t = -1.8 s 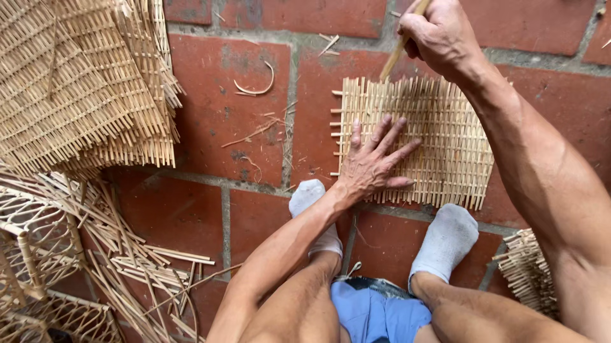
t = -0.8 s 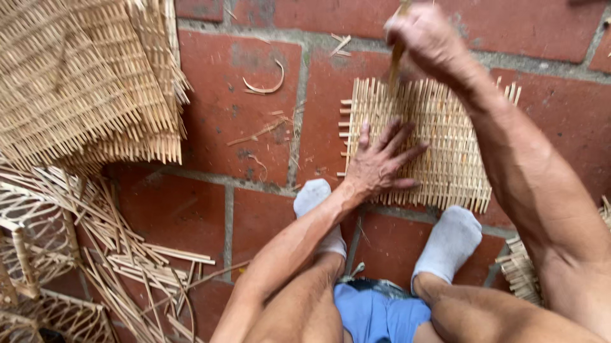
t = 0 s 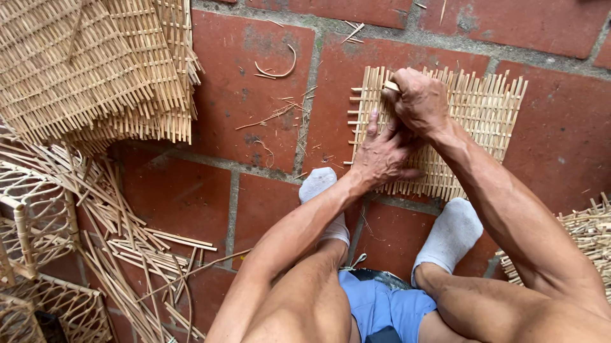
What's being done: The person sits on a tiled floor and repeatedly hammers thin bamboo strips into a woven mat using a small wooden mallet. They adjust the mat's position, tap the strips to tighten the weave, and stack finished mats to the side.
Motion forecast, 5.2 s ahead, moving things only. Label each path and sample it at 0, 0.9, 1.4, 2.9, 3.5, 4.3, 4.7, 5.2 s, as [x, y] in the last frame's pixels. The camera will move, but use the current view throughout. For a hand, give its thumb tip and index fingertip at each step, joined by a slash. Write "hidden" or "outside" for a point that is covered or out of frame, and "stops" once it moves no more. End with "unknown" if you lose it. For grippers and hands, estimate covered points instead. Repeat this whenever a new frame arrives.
woven bamboo mat: [434, 133] [434, 133] [434, 133] [434, 133] [434, 133] [446, 137] [463, 128] [463, 128]
flat wooden tapping stick: [392, 90] [399, 70] [404, 71] [426, 52] [425, 53] [501, 54] [449, 72] [466, 50]
left hand: [419, 178]/[428, 134] [421, 178]/[431, 132] [421, 178]/[431, 131] [430, 169]/[428, 129] [430, 170]/[429, 127] [439, 181]/[444, 135] stops
right hand: [385, 88]/[396, 86] [393, 84]/[393, 81] [392, 82]/[393, 61] [419, 48]/[420, 64] [427, 37]/[428, 52] [502, 38]/[500, 59] [453, 48]/[459, 70] [462, 42]/[466, 62]

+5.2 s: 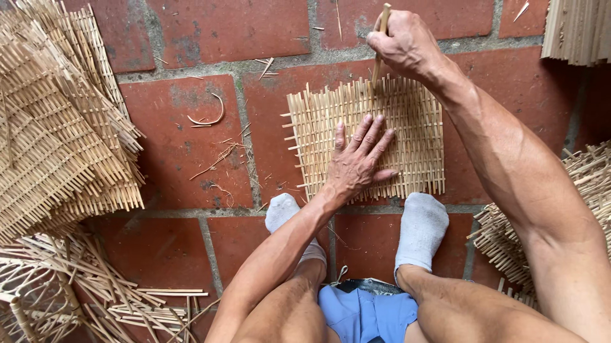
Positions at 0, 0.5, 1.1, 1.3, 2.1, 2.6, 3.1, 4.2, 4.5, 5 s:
flat wooden tapping stick: [380, 46] [370, 55] [422, 190] [462, 132] [442, 47] [444, 25] [437, 193] [428, 139] [441, 178] [441, 190]
left hand: [398, 175]/[392, 128] [397, 172]/[390, 127] [396, 154]/[388, 110] [402, 157]/[399, 113] [410, 151]/[403, 111] [404, 137]/[403, 105] [403, 151]/[425, 109] [417, 129]/[429, 94] [420, 132]/[428, 93] [424, 164]/[420, 100]
right hand: [373, 39]/[385, 57] [363, 38]/[380, 51] [432, 195]/[430, 183] [452, 138]/[452, 142] [426, 71]/[430, 72] [419, 30]/[408, 40] [433, 196]/[432, 196] [433, 148]/[435, 153] [436, 173]/[438, 173] [442, 202]/[446, 189]

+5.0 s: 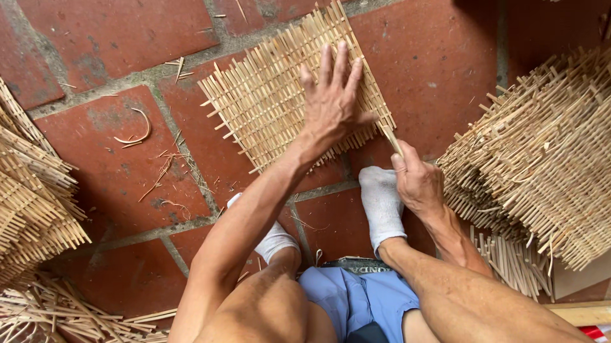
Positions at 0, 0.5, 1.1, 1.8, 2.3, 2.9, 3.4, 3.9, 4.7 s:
flat wooden tapping stick: [395, 146] [381, 146] [384, 151] [353, 163] [350, 152] [330, 166] [322, 175] [316, 171] [310, 174]
left hand: [375, 124]/[355, 59] [361, 103]/[357, 62] [346, 100]/[341, 58] [334, 96]/[329, 55] [325, 116]/[319, 72] [310, 116]/[296, 72] [301, 123]/[289, 75] [300, 119]/[289, 75] [295, 118]/[286, 77]
right hand: [398, 158]/[401, 144] [383, 152]/[390, 163] [386, 160]/[391, 160] [360, 172]/[366, 173] [356, 160]/[362, 163] [336, 173]/[343, 174] [328, 182]/[339, 183] [320, 176]/[329, 177] [312, 181]/[323, 181]

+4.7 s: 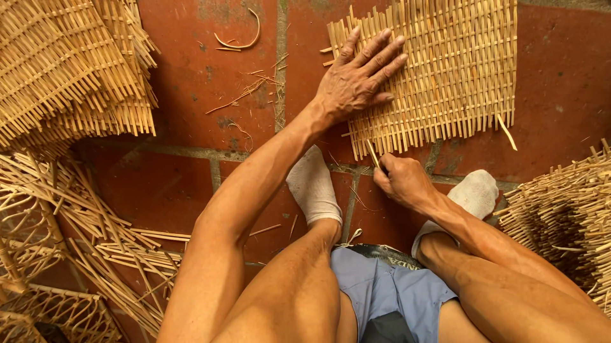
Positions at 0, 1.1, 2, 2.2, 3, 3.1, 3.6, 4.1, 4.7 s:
flat wooden tapping stick: [377, 160] [393, 131] [381, 125] [394, 120] [380, 137] [381, 138] [379, 136] [381, 153] [393, 141]
left hand: [396, 99]/[406, 53] [393, 74]/[410, 47] [389, 71]/[411, 46] [386, 78]/[405, 52] [373, 73]/[392, 47] [372, 75]/[391, 49] [370, 69]/[392, 49] [371, 72]/[392, 50] [372, 67]/[393, 47]
right hand: [377, 168]/[387, 172] [387, 133]/[393, 141] [384, 130]/[391, 133] [387, 130]/[393, 135] [383, 142]/[392, 142] [382, 143]/[391, 142] [379, 138]/[390, 145] [387, 145]/[389, 148] [389, 135]/[391, 127]

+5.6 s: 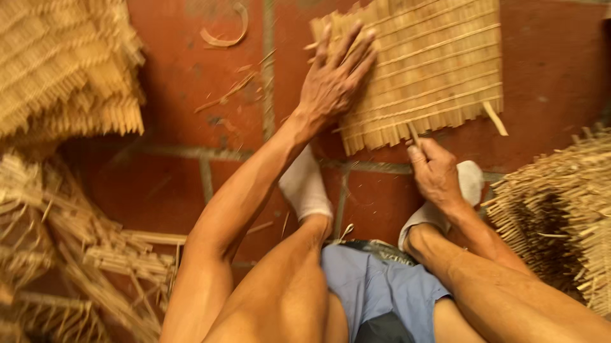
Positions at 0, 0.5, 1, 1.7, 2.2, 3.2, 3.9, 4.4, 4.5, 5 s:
woven bamboo mat: [415, 69] [403, 74] [405, 75] [392, 74] outside hidden hidden hidden hidden hidden
flat wooden tapping stick: [416, 141] [411, 150] [452, 144] [495, 53] [492, 81] [487, 129] [469, 127] [456, 125] [462, 119] [486, 68]
woven bamboo mat: [33, 62] [33, 62] [33, 62] [33, 62] [33, 62] [33, 62] outside outside outside [517, 8]
thin loose bamboo strip: hidden hidden hidden hidden hidden hidden outside outside outside [133, 37]
left hand: [359, 72]/[375, 44] [391, 113]/[391, 62] [399, 132]/[397, 66] [340, 127]/[313, 91] [307, 133]/[296, 103] outside outside outside outside [325, 95]/[334, 90]
right hand: [411, 148]/[410, 145] [409, 154]/[416, 160] [451, 151]/[451, 157] [490, 60]/[492, 64] outside [449, 132]/[456, 117] [306, 193]/[310, 187] [383, 127]/[389, 135] [438, 102]/[438, 115] [527, 40]/[466, 46]

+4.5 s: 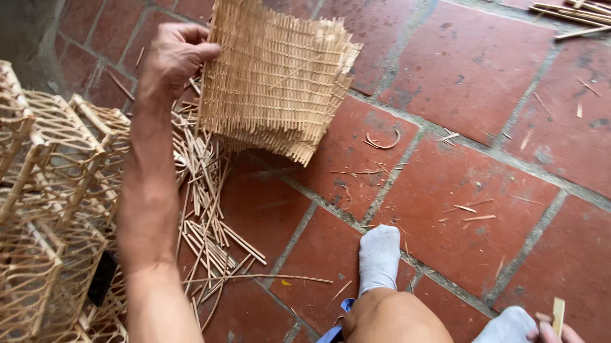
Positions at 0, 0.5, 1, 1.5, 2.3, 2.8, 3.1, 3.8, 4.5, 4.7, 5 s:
flat wooden tapping stick: [558, 319] [598, 280] [569, 305] [559, 328] [502, 330] [516, 342] [511, 328] [517, 318] [508, 310] [503, 308] [503, 302]
woven bamboo mat: [265, 69] outside [478, 237] [479, 231] [474, 229] [475, 229] [475, 229] [480, 231] [480, 233] [482, 233] [485, 231]
thin loose bamboo strip: [289, 76] [346, 134] [390, 181] stops
left hand: [221, 48]/[221, 42] [487, 224]/[496, 224] [400, 224]/[418, 209] [419, 220]/[425, 211] [517, 272]/[546, 259] [516, 269]/[549, 265] [518, 276]/[546, 267] [525, 263]/[545, 244] [504, 259]/[524, 239] [508, 260]/[528, 241] [508, 258]/[533, 238]
right hand: [534, 288]/[530, 300] outside/[580, 253] [558, 303]/[562, 300] [555, 337]/[560, 326] [497, 341]/outside outside [507, 335]/outside [513, 328]/[520, 327] [505, 327]/[511, 318] [500, 321]/[506, 323] [500, 313]/[506, 319]

